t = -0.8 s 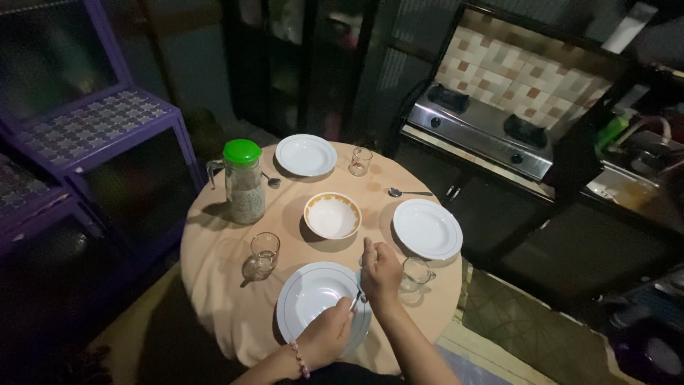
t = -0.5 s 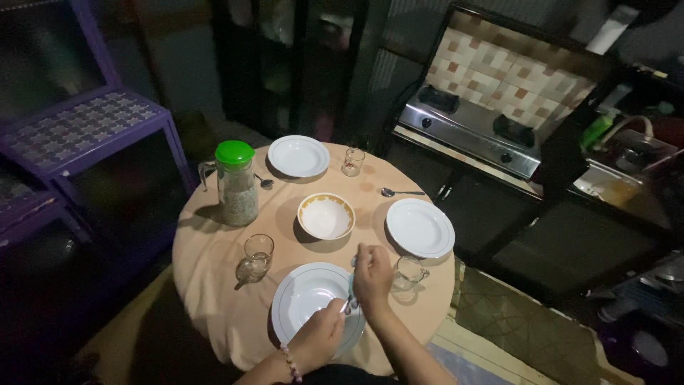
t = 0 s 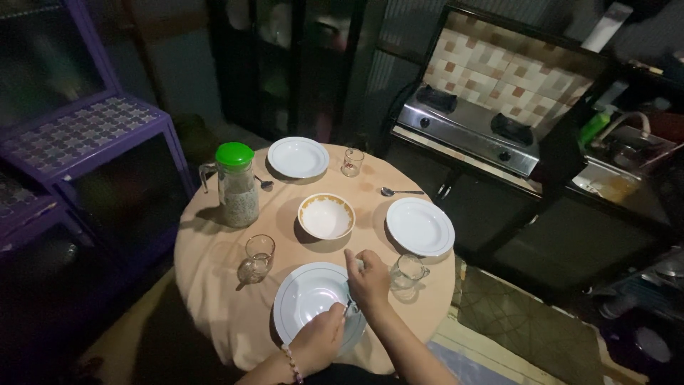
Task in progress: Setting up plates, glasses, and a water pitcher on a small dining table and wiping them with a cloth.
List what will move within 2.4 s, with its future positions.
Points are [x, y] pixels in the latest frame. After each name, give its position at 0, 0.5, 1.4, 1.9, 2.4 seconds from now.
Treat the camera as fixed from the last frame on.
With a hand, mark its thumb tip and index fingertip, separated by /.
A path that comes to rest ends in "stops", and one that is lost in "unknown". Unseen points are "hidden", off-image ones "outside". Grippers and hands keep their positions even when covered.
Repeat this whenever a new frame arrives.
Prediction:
metal spoon: [349, 303] [352, 285] [335, 275] [346, 291] [339, 284]
light blue cloth: [356, 291] [374, 282] [337, 279] [358, 264] [338, 288]
left hand: [344, 319]/[339, 318] [335, 311]/[344, 316] [330, 317]/[335, 307] [338, 316]/[340, 316] [334, 324]/[336, 322]
right hand: [348, 252]/[357, 264] [386, 241]/[364, 252] [334, 286]/[344, 268] [355, 267]/[362, 255] [335, 292]/[334, 283]

